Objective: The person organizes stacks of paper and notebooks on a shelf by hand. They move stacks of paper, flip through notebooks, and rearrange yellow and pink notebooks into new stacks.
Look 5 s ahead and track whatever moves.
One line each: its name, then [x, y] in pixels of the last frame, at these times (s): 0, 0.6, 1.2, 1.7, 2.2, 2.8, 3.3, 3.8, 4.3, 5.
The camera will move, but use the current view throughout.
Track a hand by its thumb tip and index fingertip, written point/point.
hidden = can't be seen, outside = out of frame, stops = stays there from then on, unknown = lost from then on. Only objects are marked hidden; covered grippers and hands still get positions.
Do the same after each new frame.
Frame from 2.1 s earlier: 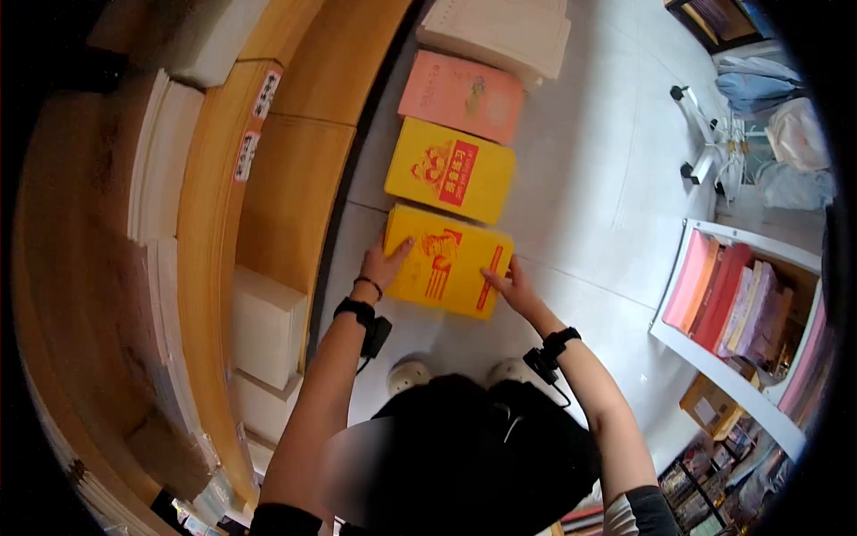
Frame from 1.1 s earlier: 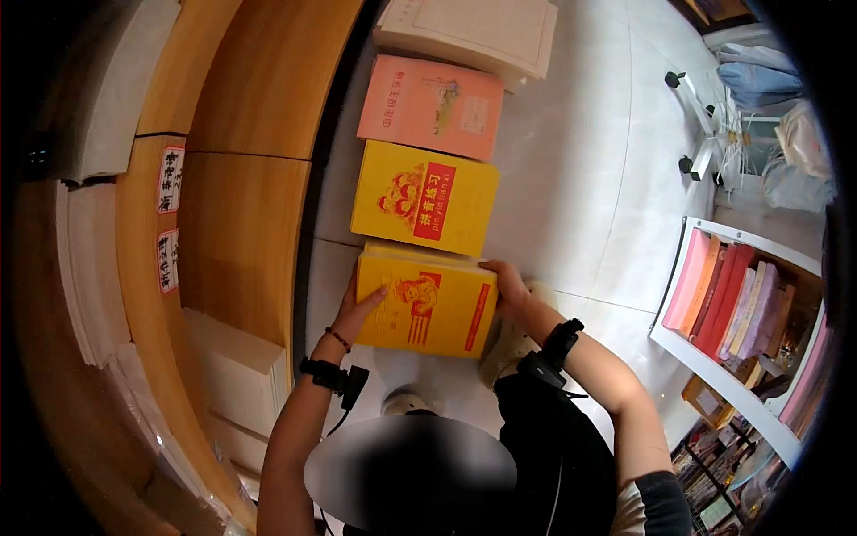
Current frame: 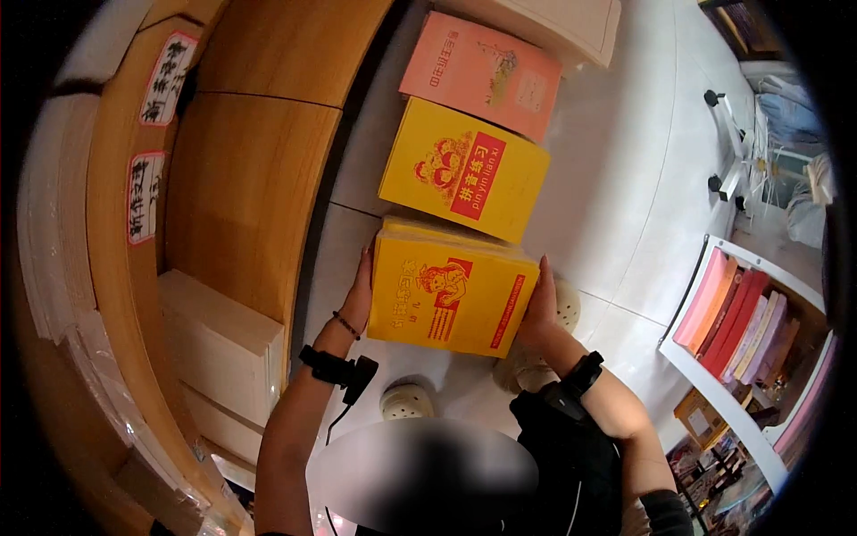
stack of yellow arithmetic workbooks with a thin red stripe: [451, 291] [446, 301] [378, 306] [335, 273] [319, 268] [288, 267] [246, 277] [241, 288] [237, 290] [231, 303]
left hand: [359, 249]/[384, 245] [368, 280]/[386, 267] [255, 315]/[285, 291] [224, 289]/[252, 261] [180, 294]/[194, 256] [275, 386]/[265, 341] [254, 351]/[296, 309] [299, 382]/[296, 365] [305, 380]/[293, 345] [318, 386]/[306, 358]
right hand: [543, 259]/[501, 260] [527, 277]/[493, 277] [488, 251]/[441, 257] [441, 204]/[386, 220] [424, 217]/[370, 227] [386, 219]/[331, 228] [307, 251]/[300, 256] [272, 265]/[291, 258] [269, 230]/[264, 229] [220, 274]/[233, 238]

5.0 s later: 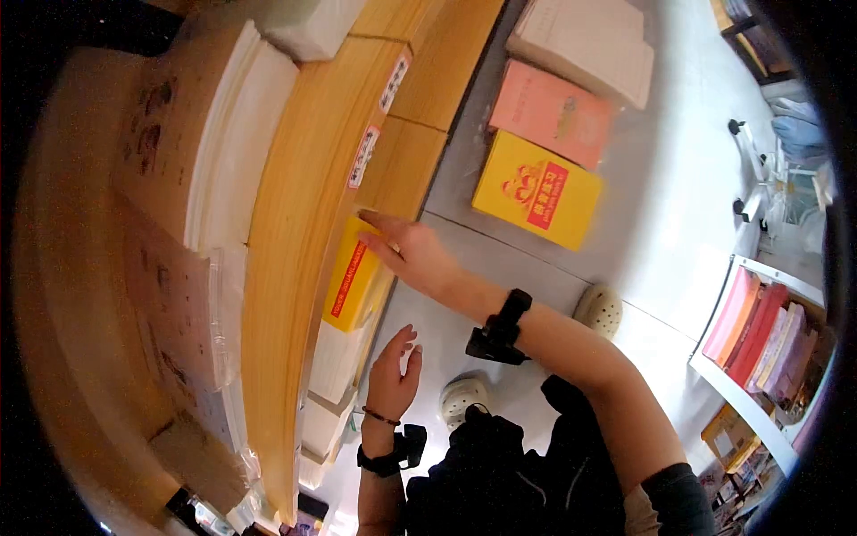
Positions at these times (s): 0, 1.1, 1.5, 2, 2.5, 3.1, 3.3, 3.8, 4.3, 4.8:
stack of yellow pinyin workbooks with a wide red label: [537, 190] [537, 190] [537, 190] [537, 190] [537, 190] [534, 201] [531, 200] [537, 192] [563, 199] [556, 186]
left hand: [419, 351]/[410, 328] [521, 244]/[515, 244] [466, 377]/[459, 376] [599, 475]/[585, 474] [556, 326]/[547, 317] [610, 245]/[581, 261] [585, 231]/[572, 248] [578, 218]/[552, 235] [591, 238]/[554, 241] [586, 219]/[539, 226]
right hand: [365, 241]/[370, 219] [504, 159]/[457, 139] [488, 178]/[451, 174] [514, 187]/[466, 180] [523, 199]/[469, 173] [492, 207]/[471, 187] [465, 195]/[466, 177] [493, 211]/[478, 185] [569, 194]/[518, 190] [571, 187]/[508, 178]

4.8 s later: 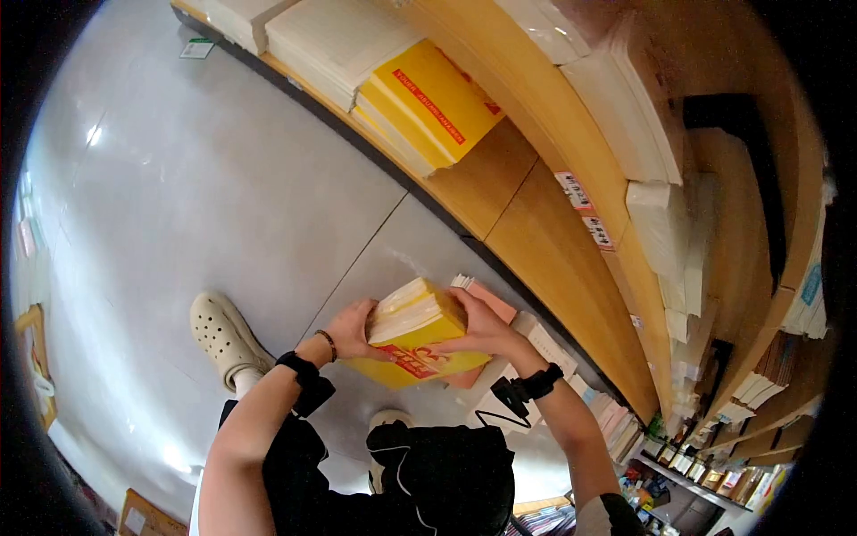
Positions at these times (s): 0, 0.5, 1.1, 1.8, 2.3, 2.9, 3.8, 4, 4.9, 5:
stack of yellow pinyin workbooks with a wide red label: [419, 332] [445, 338] [491, 225] [493, 216] [482, 194] [484, 190] [481, 192] [481, 192] [475, 203] [477, 204]
left hand: [390, 359]/[377, 309] [425, 349]/[412, 321] [467, 189]/[448, 199] [439, 267]/[417, 253] [469, 224]/[460, 227] [480, 227]/[459, 214] [481, 219]/[469, 211] [471, 207]/[461, 210] [440, 196]/[432, 192] [442, 198]/[434, 192]
right hand: [438, 348]/[444, 289] [529, 313]/[490, 303] [536, 218]/[522, 215] [540, 199]/[525, 195] [533, 184]/[524, 185] [534, 157]/[545, 149] [523, 130]/[531, 120] [529, 138]/[538, 129] [514, 236]/[504, 226] [518, 235]/[508, 225]

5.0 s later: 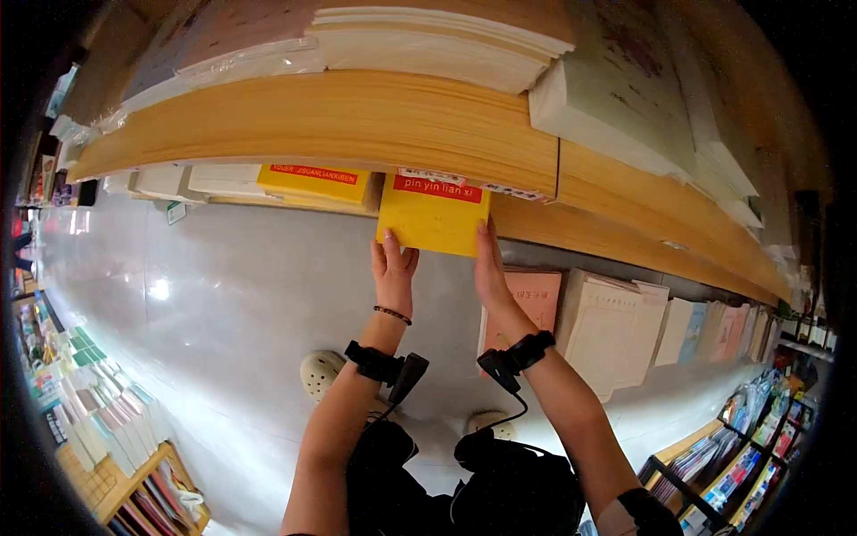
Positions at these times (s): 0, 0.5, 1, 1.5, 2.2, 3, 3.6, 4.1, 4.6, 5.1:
stack of yellow pinyin workbooks with a wide red label: [434, 210] [425, 207] [426, 201] [423, 192] stops
stack of pink notebooks: [528, 308] [528, 308] [528, 308] [528, 308] [528, 308] [524, 318] [521, 319] [521, 320] [509, 323] [507, 324]
left hand: [385, 233]/[390, 224] [389, 221]/[390, 212] [406, 232]/[398, 205] [404, 235]/[386, 198] [435, 296]/[430, 282] [497, 347]/[481, 320] [492, 346]/[481, 320] [494, 348]/[483, 317] [477, 349]/[473, 324] [473, 351]/[472, 324]
right hand: [480, 222]/[482, 207] [472, 214]/[476, 199] [475, 203]/[474, 193] [472, 202]/[474, 191] [549, 274]/[546, 264] [544, 318]/[554, 305] [544, 293]/[533, 297] [542, 295]/[539, 303] [554, 291]/[531, 295] [561, 288]/[534, 297]

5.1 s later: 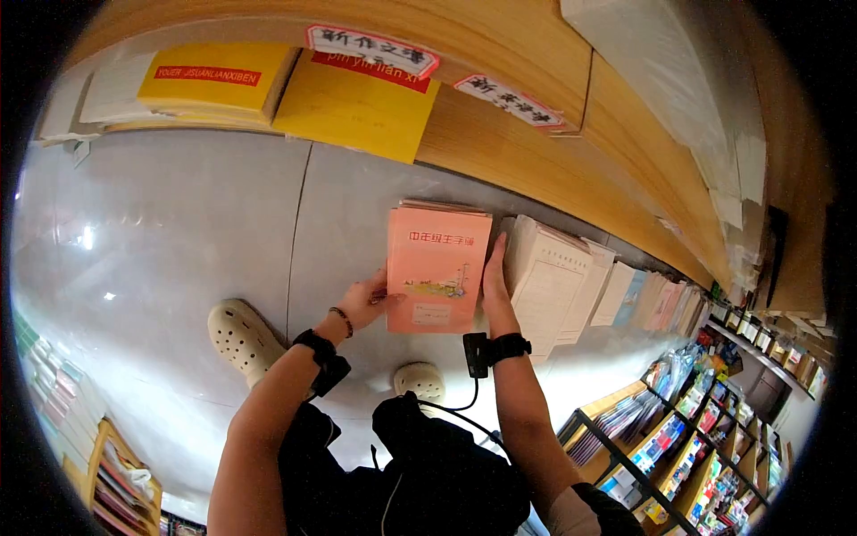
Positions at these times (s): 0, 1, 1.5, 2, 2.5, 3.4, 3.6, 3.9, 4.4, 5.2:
stack of pink notebooks: [437, 268] [398, 281] [345, 305] [337, 296] [349, 288] [341, 287] [343, 286] [345, 287] [344, 286] [339, 297]
left hand: [397, 299]/[396, 267] [352, 292]/[323, 227] [323, 327]/[296, 275] [336, 334]/[288, 276] [333, 312]/[304, 277] [278, 276]/[274, 251] [273, 276]/[288, 254] [273, 273]/[294, 265] [332, 331]/[302, 264] [309, 326]/[306, 271]
right hand: [506, 235]/[471, 240] [418, 297]/[450, 259] [385, 322]/[362, 279] [374, 308]/[344, 270] [430, 288]/[439, 234] [435, 256]/[420, 229] [429, 266]/[419, 236] [441, 250]/[419, 236] [433, 252]/[418, 240] [377, 306]/[350, 254]

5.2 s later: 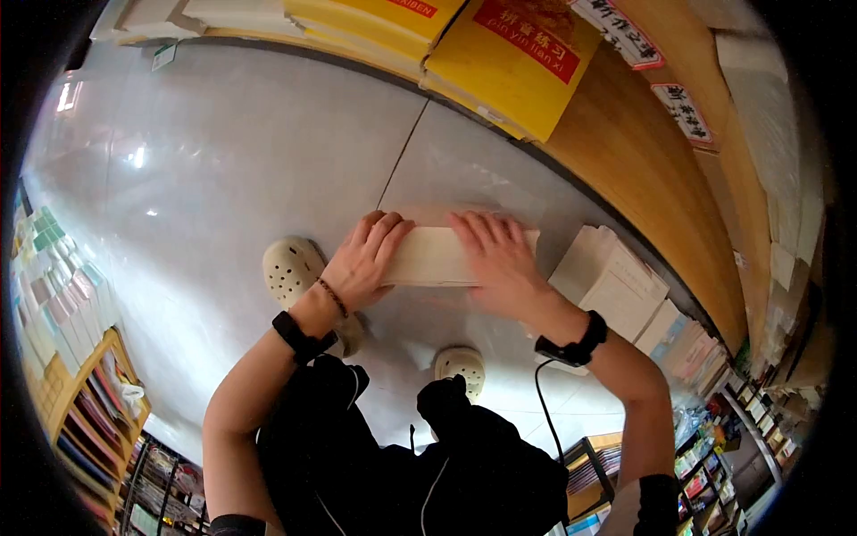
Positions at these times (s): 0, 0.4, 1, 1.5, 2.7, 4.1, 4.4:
stack of pink notebooks: [453, 251] [437, 255] [479, 293] [513, 318] [606, 157] [603, 134] [602, 137]
left hand: [389, 279]/[410, 219] [398, 271]/[397, 211] [433, 325]/[438, 238] [450, 253]/[474, 257] [566, 193]/[543, 170] [562, 189]/[547, 146] [558, 193]/[542, 152]
right hand: [467, 275]/[459, 215] [487, 277]/[476, 226] [519, 348]/[531, 278] [549, 367]/[549, 307] [636, 195]/[622, 180] [636, 158]/[627, 149] [647, 178]/[641, 164]

